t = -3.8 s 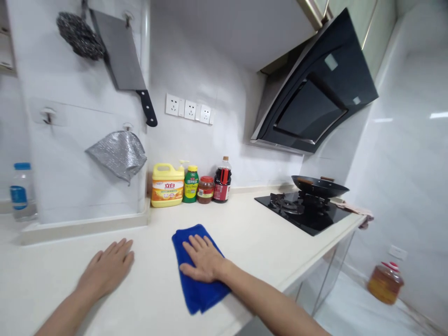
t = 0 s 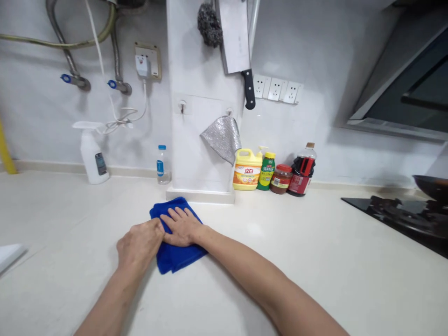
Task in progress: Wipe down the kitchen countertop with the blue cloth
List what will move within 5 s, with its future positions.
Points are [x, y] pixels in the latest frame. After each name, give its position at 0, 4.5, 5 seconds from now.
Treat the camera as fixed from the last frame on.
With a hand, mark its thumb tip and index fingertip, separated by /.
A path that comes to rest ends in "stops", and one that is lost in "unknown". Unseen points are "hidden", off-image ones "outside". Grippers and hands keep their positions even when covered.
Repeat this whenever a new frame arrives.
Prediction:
blue cloth: [178, 235] outside [377, 250]
right hand: [158, 236]/[162, 215] outside/[435, 252] [355, 234]/[357, 226]

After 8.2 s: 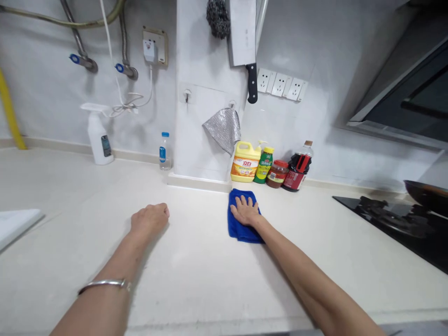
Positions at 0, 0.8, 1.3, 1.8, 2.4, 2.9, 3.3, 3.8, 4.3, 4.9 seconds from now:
blue cloth: [245, 217] [217, 248] [214, 244] [216, 242] [226, 230] [151, 270] [106, 243] [124, 211] [146, 209] [203, 233]
left hand: [160, 216]/[166, 219] [181, 219]/[190, 224] [221, 221]/[204, 214] [235, 223]/[220, 208] [244, 220]/[233, 206] [180, 244]/[176, 224] [133, 222]/[129, 209] [146, 199]/[141, 190] [165, 199]/[161, 189] [225, 226]/[219, 210]
right hand: [231, 205]/[236, 198] [201, 239]/[199, 221] [265, 218]/[255, 215] [259, 217]/[252, 214] [266, 218]/[257, 215] [267, 223]/[258, 219] [266, 225]/[257, 220] [264, 226]/[257, 225] [265, 226]/[257, 227] [264, 220]/[256, 217]

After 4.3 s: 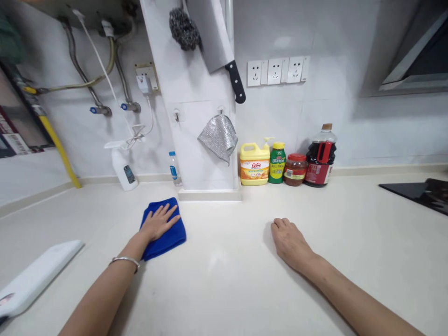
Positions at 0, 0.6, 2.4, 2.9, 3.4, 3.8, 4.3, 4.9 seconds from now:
blue cloth: [162, 228] [212, 251] [264, 212] [259, 202] [267, 234] [278, 282] [302, 286] [296, 214]
left hand: [177, 216]/[175, 206] [234, 241]/[228, 222] [282, 207]/[274, 197] [274, 197]/[267, 189] unknown
right hand: [282, 237]/[273, 237] [280, 229]/[271, 226] unknown

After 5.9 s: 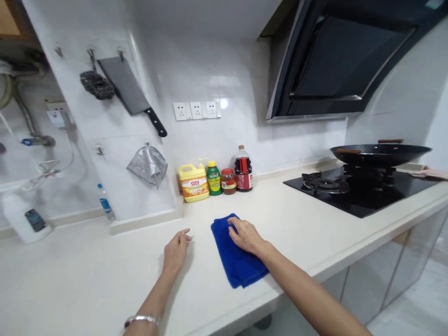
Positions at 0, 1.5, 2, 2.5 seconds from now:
blue cloth: [239, 250] [334, 215] [312, 214] [273, 240]
right hand: [231, 228]/[227, 222] [318, 209]/[311, 202] [298, 207]/[297, 200] [256, 237]/[253, 222]

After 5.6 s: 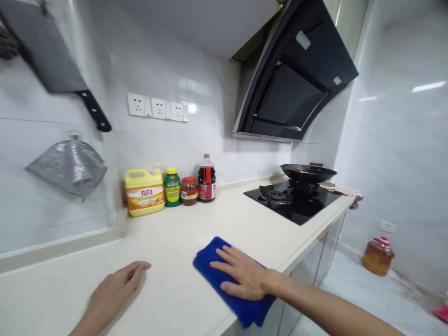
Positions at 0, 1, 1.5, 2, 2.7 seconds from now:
blue cloth: [235, 280] [221, 222] [161, 242] [154, 297] [238, 278]
left hand: [138, 266]/[147, 268] [138, 268]/[149, 272] [141, 264]/[150, 263] [119, 261]/[127, 258] [9, 332]/outside
right hand: [222, 289]/[212, 262] [211, 216]/[215, 210] [143, 239]/[150, 228] [119, 302]/[122, 277] [219, 271]/[215, 254]

